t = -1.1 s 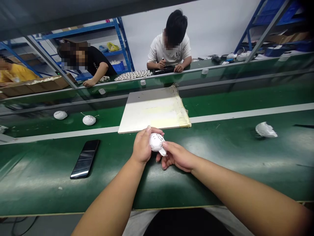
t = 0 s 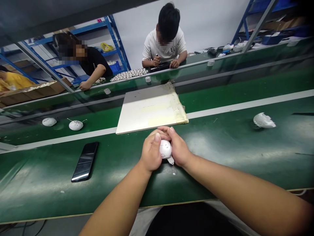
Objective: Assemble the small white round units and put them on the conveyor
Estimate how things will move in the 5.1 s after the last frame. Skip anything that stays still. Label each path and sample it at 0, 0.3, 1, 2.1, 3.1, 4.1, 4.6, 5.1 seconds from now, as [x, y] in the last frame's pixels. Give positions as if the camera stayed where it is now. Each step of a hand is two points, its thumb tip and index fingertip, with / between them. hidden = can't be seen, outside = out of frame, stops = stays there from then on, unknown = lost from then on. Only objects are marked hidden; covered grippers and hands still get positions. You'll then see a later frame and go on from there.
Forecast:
small white round unit: [165, 149] [167, 151] [168, 150] [171, 145] [174, 152] [172, 149] [170, 146] [110, 115]
left hand: [156, 134]/[170, 140] [160, 136]/[174, 144] [162, 140]/[174, 142] [181, 155]/[178, 134] [185, 157]/[180, 140] [181, 156]/[173, 140] [181, 153]/[175, 139] [113, 109]/[112, 112]
right hand: [173, 125]/[162, 128] [174, 128]/[162, 129] [173, 126]/[161, 130] [179, 123]/[165, 124] [172, 126]/[162, 132] [162, 133]/[160, 137] [164, 126]/[160, 133] [167, 126]/[164, 128]

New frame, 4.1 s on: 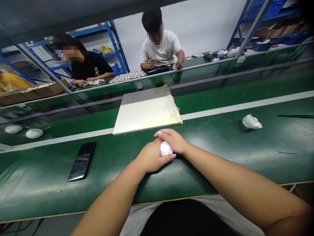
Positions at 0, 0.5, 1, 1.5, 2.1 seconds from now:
small white round unit: [166, 149] [164, 146] [107, 116] [108, 123] [108, 123]
left hand: [174, 155]/[167, 140] [174, 152]/[169, 140] [110, 110]/[110, 113] [144, 133]/[138, 122] [153, 138]/[155, 136]
right hand: [157, 133]/[155, 138] [158, 127]/[155, 134] [161, 127]/[159, 128] [161, 127]/[160, 132] [167, 129]/[167, 131]

